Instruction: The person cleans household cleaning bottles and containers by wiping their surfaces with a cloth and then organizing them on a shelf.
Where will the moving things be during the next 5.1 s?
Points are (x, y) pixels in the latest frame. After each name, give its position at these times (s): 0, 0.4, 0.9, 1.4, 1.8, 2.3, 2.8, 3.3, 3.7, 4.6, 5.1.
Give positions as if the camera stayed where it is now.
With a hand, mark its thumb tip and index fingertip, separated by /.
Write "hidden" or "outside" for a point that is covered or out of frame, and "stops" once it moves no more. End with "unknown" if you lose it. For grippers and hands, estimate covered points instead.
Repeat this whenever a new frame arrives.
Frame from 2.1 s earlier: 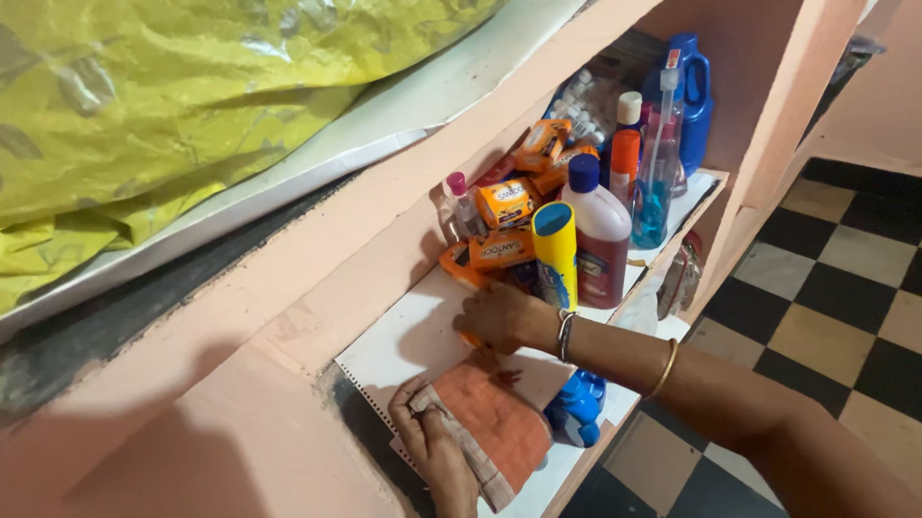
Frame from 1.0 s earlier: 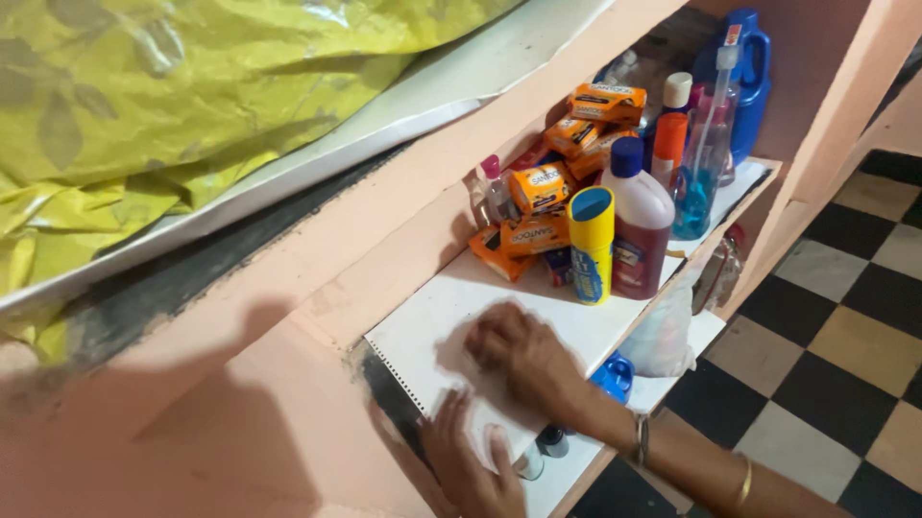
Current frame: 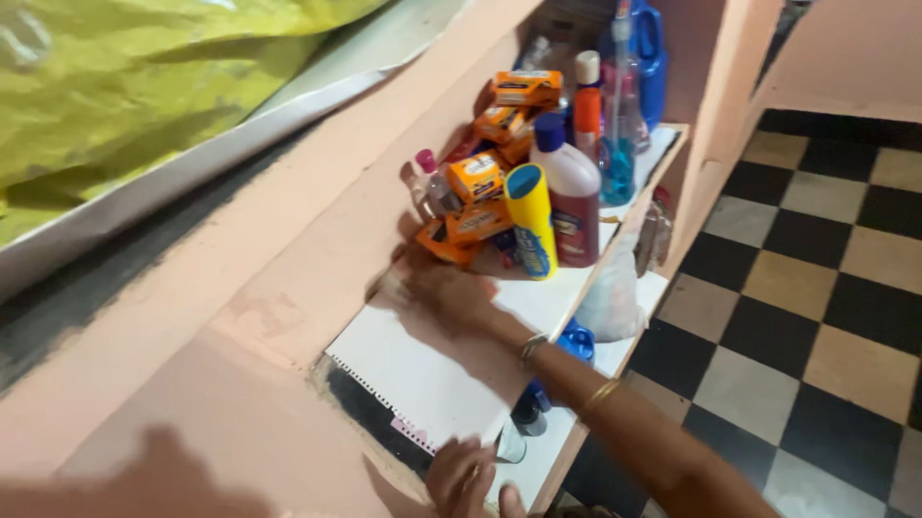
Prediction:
orange cloth with beige border: (411, 276) (415, 425) (457, 444) (781, 479) (792, 480) (719, 427) (752, 434) (797, 443) (862, 350) (841, 493) (823, 483)
blue Softouch bottle: (567, 381) (567, 381) (567, 381) (558, 381) (579, 391) (632, 420) (735, 438) (712, 386) (726, 386) (704, 409) (742, 450)
left hand: (508, 470)/(488, 447) (495, 459)/(472, 420) (548, 492)/(539, 467) (558, 360)/(509, 352) (608, 388)/(580, 370) (657, 411)/(638, 387) (723, 371)/(752, 347) (752, 425)/(746, 398) (705, 384)/(789, 397) (668, 372)/(752, 394) (729, 407)/(777, 426)
right hand: (421, 308)/(424, 301) (478, 456)/(453, 444) (515, 461)/(479, 445) (811, 483)/(796, 447) (829, 482)/(811, 449) (708, 466)/(709, 430) (781, 489)/(710, 453) (731, 474)/(766, 429) (825, 453)/(826, 402) (851, 492)/(852, 461) (739, 515)/(737, 492)

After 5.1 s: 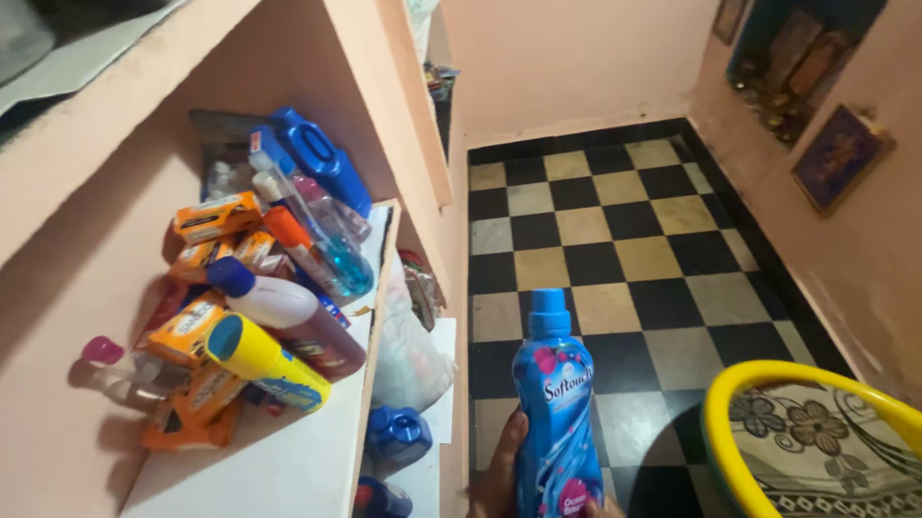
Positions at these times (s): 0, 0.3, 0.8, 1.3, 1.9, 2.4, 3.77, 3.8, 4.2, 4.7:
orange cloth with beige border: (605, 419) (597, 420) (583, 421) (593, 398) (597, 391) (578, 398) (558, 356) (563, 338) (592, 449) (586, 455)
blue Softouch bottle: (558, 424) (565, 424) (538, 406) (553, 402) (544, 380) (522, 387) (558, 398) (562, 396) (515, 387) (548, 386)
left hand: (514, 413)/(554, 401) (534, 422)/(539, 395) (539, 430)/(519, 390) (539, 410)/(529, 382) (537, 378)/(516, 344) (515, 392)/(497, 357) (533, 387)/(522, 366) (535, 386)/(525, 367) (494, 389)/(483, 378) (550, 385)/(507, 352)
right hand: (580, 481)/(576, 456) (571, 487)/(574, 432) (559, 463)/(587, 408) (581, 431)/(602, 392) (657, 394)/(669, 353) (611, 382)/(633, 316) (563, 379)/(556, 347) (561, 359)/(555, 329) (595, 407)/(588, 386) (606, 406)/(573, 410)

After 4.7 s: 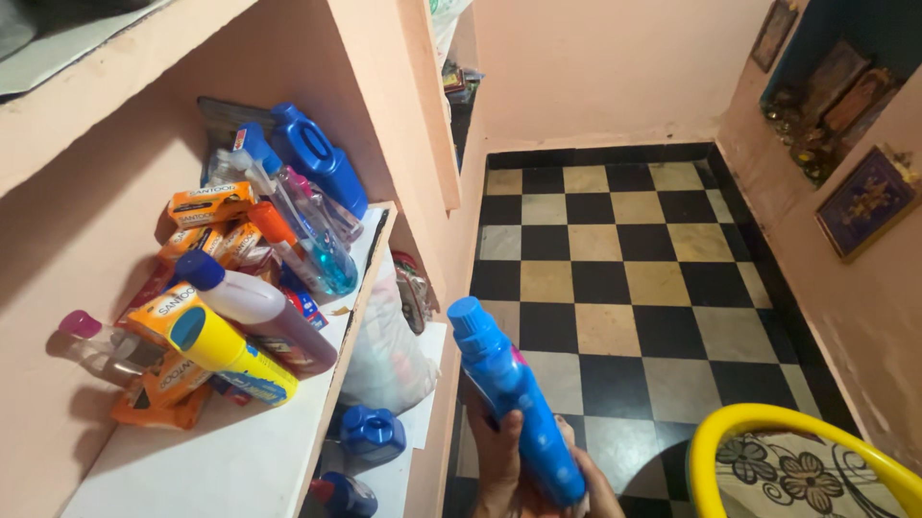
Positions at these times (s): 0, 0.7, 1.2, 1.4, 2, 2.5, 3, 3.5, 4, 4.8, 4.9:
orange cloth with beige border: (555, 482) (581, 421) (609, 435) (586, 408) (628, 399) (604, 393) (638, 367) (627, 323) (630, 319) (614, 388) (629, 381)
blue Softouch bottle: (521, 407) (512, 396) (511, 390) (520, 405) (536, 395) (555, 389) (586, 391) (615, 413) (590, 391) (552, 381) (561, 390)
left hand: (514, 410)/(482, 368) (517, 383)/(511, 373) (493, 375)/(504, 375) (491, 378)/(500, 378) (559, 401)/(525, 372) (552, 378)/(536, 350) (596, 429)/(543, 359) (583, 457)/(619, 406) (605, 445)/(544, 363) (583, 422)/(526, 376) (579, 429)/(522, 374)
right hand: (582, 435)/(549, 434) (560, 442)/(571, 401) (545, 455)/(553, 423) (575, 428)/(580, 393) (610, 410)/(624, 385) (595, 435)/(580, 399) (637, 362)/(629, 354) (663, 332)/(621, 283) (606, 327)/(626, 287) (595, 383)/(593, 354) (645, 360)/(621, 348)

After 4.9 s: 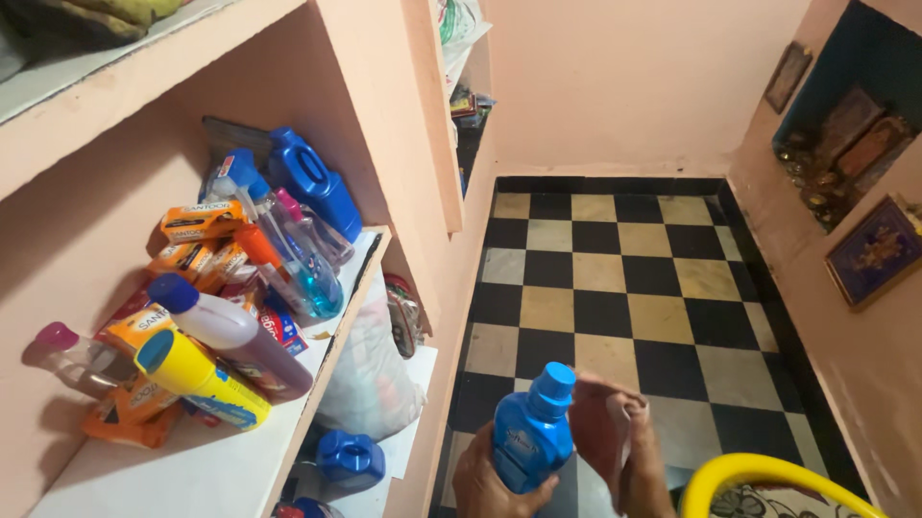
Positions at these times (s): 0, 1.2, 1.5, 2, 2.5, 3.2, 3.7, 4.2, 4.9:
orange cloth with beige border: (602, 429) (603, 466) (580, 402) (521, 475) (490, 410) (481, 485) (541, 495) (545, 418) outside
blue Softouch bottle: (533, 432) (536, 441) (562, 463) (469, 437) (491, 477) (447, 470) (463, 430) (489, 490) (437, 469)
left hand: (548, 476)/(495, 411) (556, 481)/(505, 421) (573, 501)/(524, 435) (465, 438)/(485, 419) (452, 455)/(502, 434) (400, 471)/(466, 420) (443, 445)/(442, 412) (468, 497)/(471, 453) (391, 474)/(415, 453)
right hand: (619, 409)/(597, 392) (576, 466)/(570, 440) (571, 407)/(576, 383) (521, 479)/(510, 446) (497, 447)/(487, 400) (492, 516)/(483, 461) (508, 516)/(535, 458) (550, 412)/(521, 401) outside/(510, 490)

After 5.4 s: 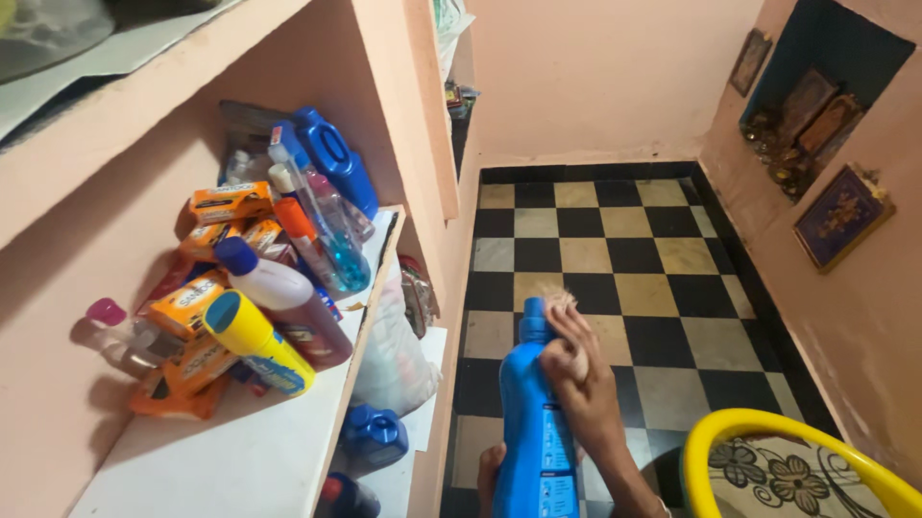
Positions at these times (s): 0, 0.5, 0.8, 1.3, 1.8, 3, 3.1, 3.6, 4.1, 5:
orange cloth with beige border: (565, 338) (554, 443) (621, 436) (624, 349) (600, 433) (594, 342) (609, 324) (611, 431) (630, 421) (606, 421)
blue Softouch bottle: (537, 424) (497, 392) (541, 383) (595, 390) (542, 383) (580, 412) (581, 403) (511, 398) (555, 408) (565, 369)
left hand: (501, 431)/(527, 420) (472, 418)/(488, 398) (504, 391)/(531, 378) (584, 388)/(564, 368) (513, 388)/(557, 378) (570, 430)/(571, 388) (574, 432)/(565, 388) (509, 403)/(498, 374) (577, 434)/(527, 391) (572, 409)/(558, 377)
right hand: (544, 367)/(552, 323) (562, 449)/(556, 434) (597, 436)/(594, 428) (605, 368)/(625, 312) (598, 408)/(578, 386) (570, 370)/(580, 320) (588, 325)/(585, 289) (588, 440)/(578, 410) (614, 415)/(599, 393) (600, 418)/(595, 380)

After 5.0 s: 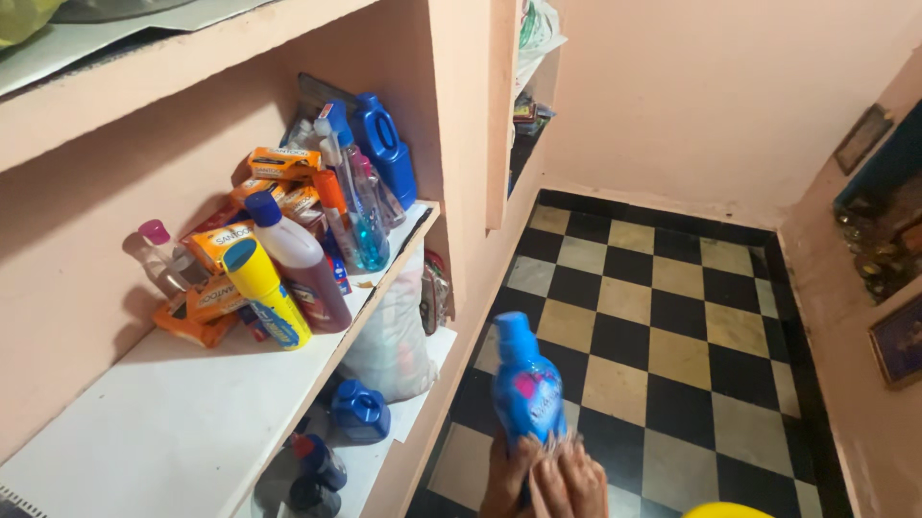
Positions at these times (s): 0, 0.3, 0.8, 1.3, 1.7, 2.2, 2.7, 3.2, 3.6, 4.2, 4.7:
orange cloth with beige border: (555, 463) (615, 373) (607, 363) (600, 379) (609, 429) (579, 490) (581, 447) (611, 478) (577, 486) (602, 490) (562, 510)
blue Softouch bottle: (527, 400) (589, 457) (578, 439) (591, 465) (564, 447) (528, 417) (518, 427) (555, 438) (495, 416) (457, 421) (449, 450)
left hand: (520, 441)/(521, 407) (579, 495)/(570, 438) (592, 484)/(549, 414) (583, 503)/(592, 468) (578, 499)/(545, 454) (497, 418)/(531, 421) (498, 406)/(521, 407) (539, 474)/(531, 410) (490, 424)/(517, 395) (431, 414)/(479, 405) (421, 431)/(474, 439)
right hand: (548, 459)/(556, 420) (597, 383)/(596, 346) (590, 372)/(592, 352) (602, 384)/(591, 358) (587, 432)/(604, 407) (538, 495)/(530, 477) (567, 444)/(553, 429) (616, 471)/(559, 465) (573, 468)/(562, 461) (625, 504)/(615, 484) (597, 499)/(600, 472)

